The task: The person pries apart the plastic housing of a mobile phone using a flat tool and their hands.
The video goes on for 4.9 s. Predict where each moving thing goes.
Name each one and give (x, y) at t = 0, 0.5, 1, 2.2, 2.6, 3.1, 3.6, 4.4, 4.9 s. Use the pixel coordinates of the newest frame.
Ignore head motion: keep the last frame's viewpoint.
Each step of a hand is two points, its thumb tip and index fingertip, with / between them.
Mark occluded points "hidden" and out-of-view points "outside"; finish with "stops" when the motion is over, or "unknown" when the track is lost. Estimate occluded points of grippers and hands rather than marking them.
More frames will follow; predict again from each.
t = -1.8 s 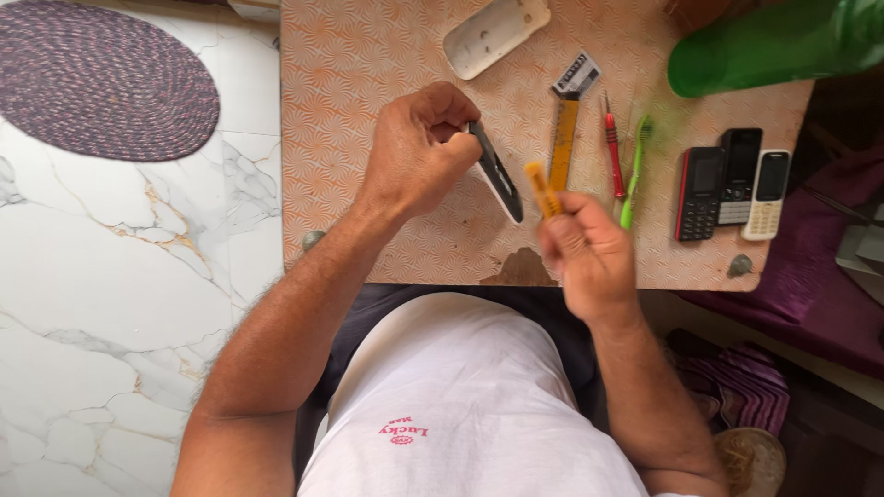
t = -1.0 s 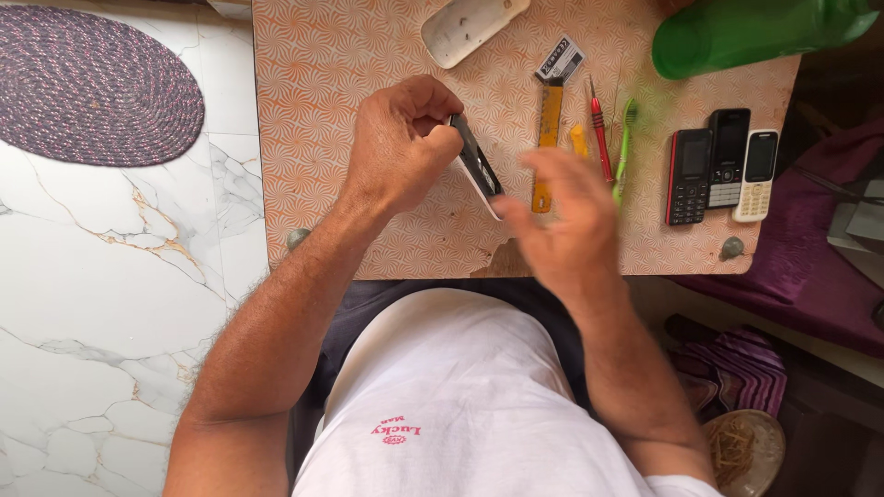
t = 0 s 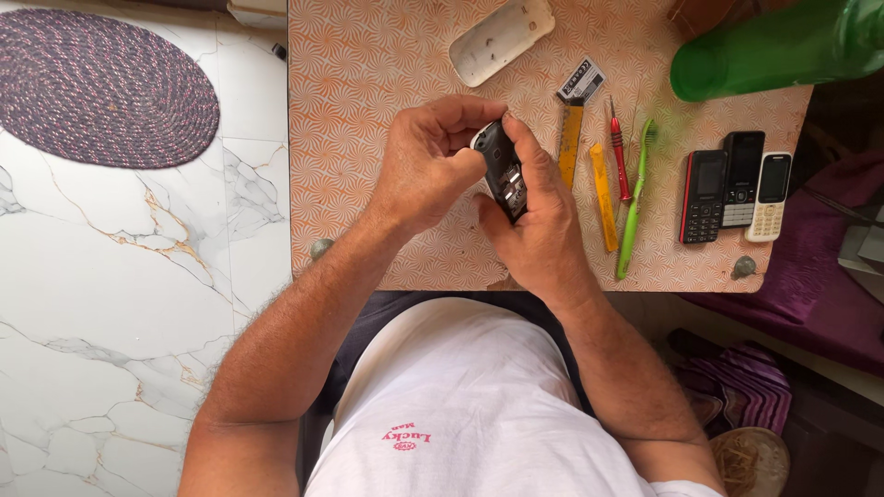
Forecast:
white and black phone with its back cover off: (501, 170) (510, 164) (506, 164) (528, 210) (528, 209) (533, 190) (526, 174) (517, 172) (517, 175)
left hand: (472, 159)/(500, 110) (475, 159)/(505, 108) (478, 157)/(503, 108) (481, 187)/(513, 141) (478, 186)/(511, 141) (482, 182)/(511, 125) (489, 162)/(506, 117) (482, 158)/(504, 108) (481, 162)/(506, 114)
right hand: (479, 201)/(515, 120) (483, 199)/(520, 119) (482, 210)/(517, 115) (507, 251)/(557, 168) (508, 249)/(555, 168) (520, 236)/(555, 161) (530, 214)/(527, 145) (506, 222)/(531, 140) (506, 221)/(530, 143)

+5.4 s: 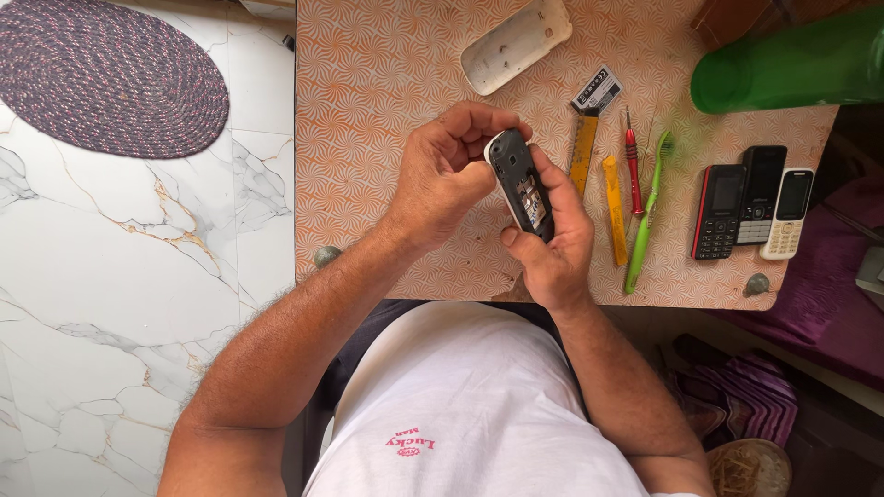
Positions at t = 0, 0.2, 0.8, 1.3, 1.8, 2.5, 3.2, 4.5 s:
white and black phone with its back cover off: (521, 186) (519, 185) (515, 187) (513, 184) (605, 275) (571, 241) (466, 179) (528, 191)
long flat yellow metal blade: (581, 155) (581, 155) (581, 155) (581, 155) (581, 155) (581, 155) (581, 155) (637, 210)
left hand: (492, 168)/(515, 126) (485, 168)/(511, 124) (498, 166)/(511, 130) (505, 171)/(514, 124) (599, 264)/(613, 230) (572, 247)/(584, 200) (450, 182)/(464, 107) (514, 203)/(545, 121)
right hand: (512, 236)/(530, 156) (511, 233)/(530, 154) (503, 229)/(524, 159) (502, 227)/(526, 155) (581, 305)/(610, 256) (548, 264)/(579, 221) (578, 201)/(598, 172) (598, 197)/(613, 180)

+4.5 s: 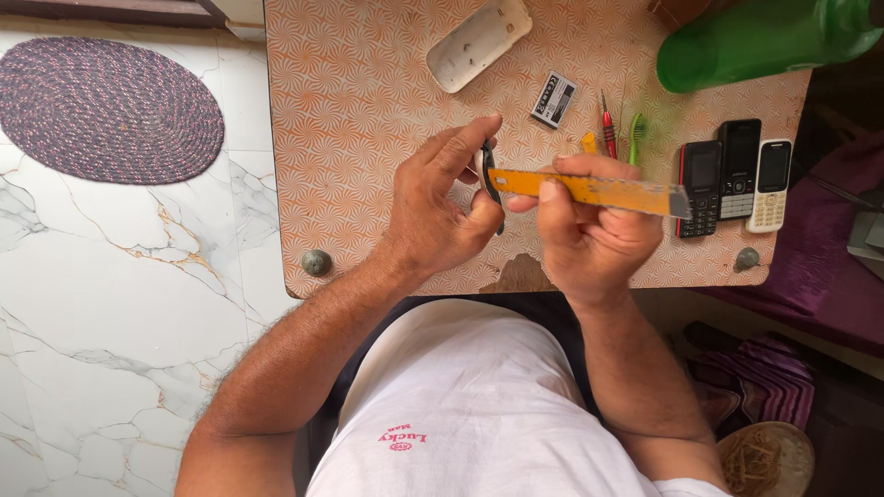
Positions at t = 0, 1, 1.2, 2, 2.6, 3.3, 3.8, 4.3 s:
long flat yellow metal blade: (588, 191) (580, 187) (579, 187) (542, 198) (545, 192) (571, 179) (554, 182) (565, 186)
left hand: (479, 197)/(496, 115) (486, 196)/(492, 116) (485, 196)/(492, 115) (488, 185)/(484, 108) (484, 179)/(486, 109) (489, 151)/(495, 127) (468, 157)/(491, 142) (471, 154)/(489, 134)
right hand: (555, 182)/(567, 165) (547, 178)/(558, 158) (541, 178)/(553, 160) (494, 174)/(500, 154) (495, 169)/(500, 151) (512, 166)/(518, 150) (499, 173)/(500, 159) (508, 181)/(510, 166)

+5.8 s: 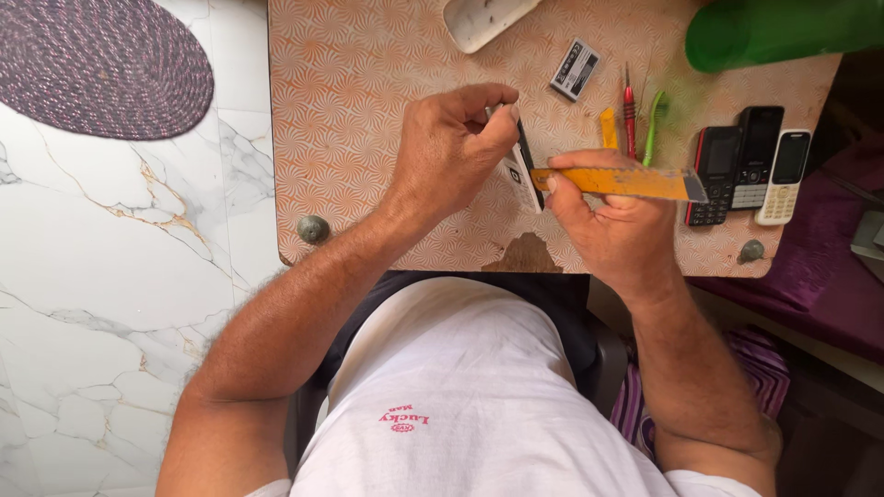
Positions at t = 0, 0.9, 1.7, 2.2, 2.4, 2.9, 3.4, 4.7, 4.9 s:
long flat yellow metal blade: (617, 182) (619, 175) (621, 146) (606, 154) (604, 158) (617, 134) (610, 152) (609, 151) (599, 150)
left hand: (510, 111)/(513, 95) (510, 118)/(510, 99) (514, 137)/(512, 100) (519, 132)/(513, 97) (516, 133)/(512, 99) (517, 134)/(512, 100) (522, 145)/(508, 96) (513, 150)/(508, 101) (514, 148)/(508, 99)
right hand: (558, 179)/(556, 165) (554, 175)/(555, 160) (550, 165)/(548, 152) (550, 166)/(548, 155) (548, 170)/(547, 159) (550, 162)/(546, 149) (547, 165)/(548, 152) (553, 175)/(547, 163) (549, 173)/(547, 164)

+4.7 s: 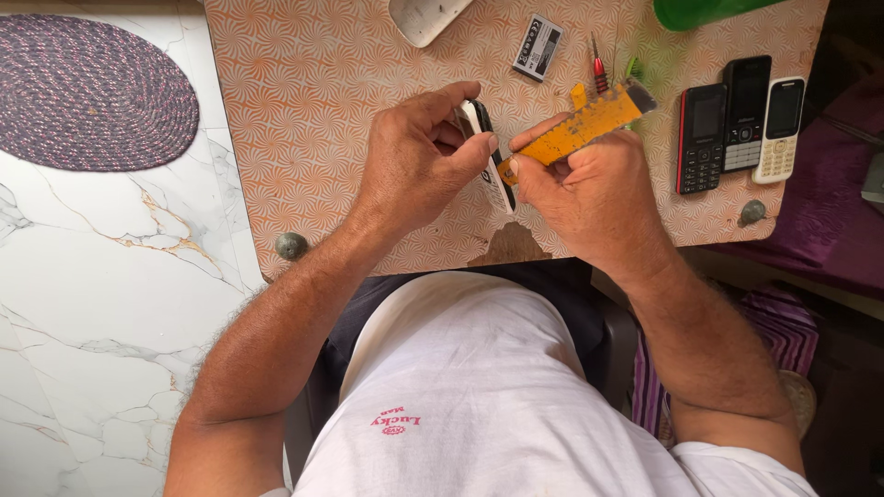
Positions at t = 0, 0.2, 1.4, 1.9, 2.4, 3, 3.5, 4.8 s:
white and black phone with its back cover off: (489, 157) (489, 156) (486, 157) (488, 158) (486, 159) (491, 159) (489, 159) (556, 249)
long flat yellow metal blade: (576, 131) (565, 131) (572, 153) (555, 140) (557, 172) (576, 157) (582, 156) (634, 261)
left hand: (482, 142)/(472, 91) (483, 139)/(473, 89) (481, 136)/(470, 88) (482, 138)/(471, 90) (480, 138)/(469, 93) (486, 136)/(472, 92) (484, 138)/(476, 93) (564, 257)/(555, 195)
right hand: (521, 163)/(515, 151) (516, 162)/(515, 153) (517, 171)/(514, 160) (510, 168)/(511, 157) (509, 181)/(508, 165) (519, 175)/(516, 165) (512, 184)/(513, 167) (571, 270)/(573, 256)

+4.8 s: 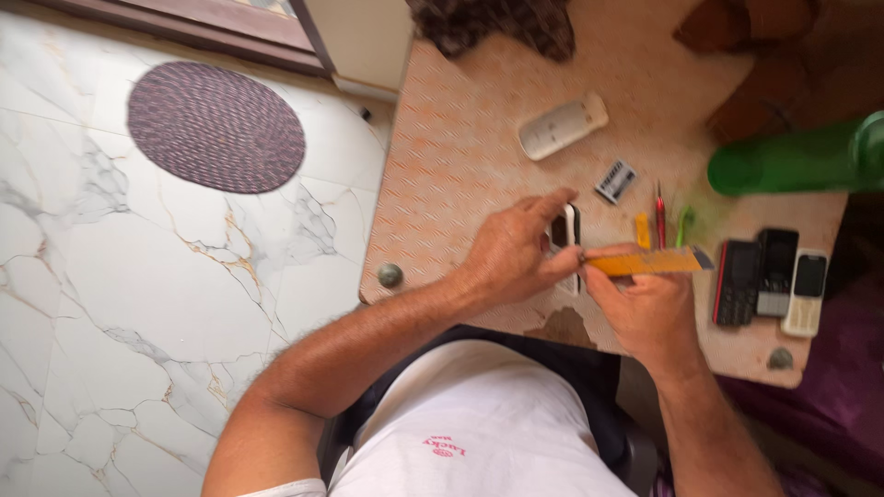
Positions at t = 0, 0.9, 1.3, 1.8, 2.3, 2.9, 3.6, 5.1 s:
white and black phone with its back cover off: (568, 247) (506, 157) (512, 148) stops
long flat yellow metal blade: (646, 262) (606, 169) (619, 168) (627, 179) (624, 178) (623, 180) (596, 171) (624, 185)
left hand: (576, 256)/(570, 194) (514, 160)/(503, 81) (517, 154)/(505, 76) (511, 155)/(503, 78) stops
right hand: (583, 269)/(586, 255) (532, 182)/(534, 162) (538, 176)/(542, 161) (542, 181)/(546, 167) (542, 183)/(546, 170) (536, 182)/(541, 169) (534, 174)/(537, 164) (540, 201)/(545, 186)

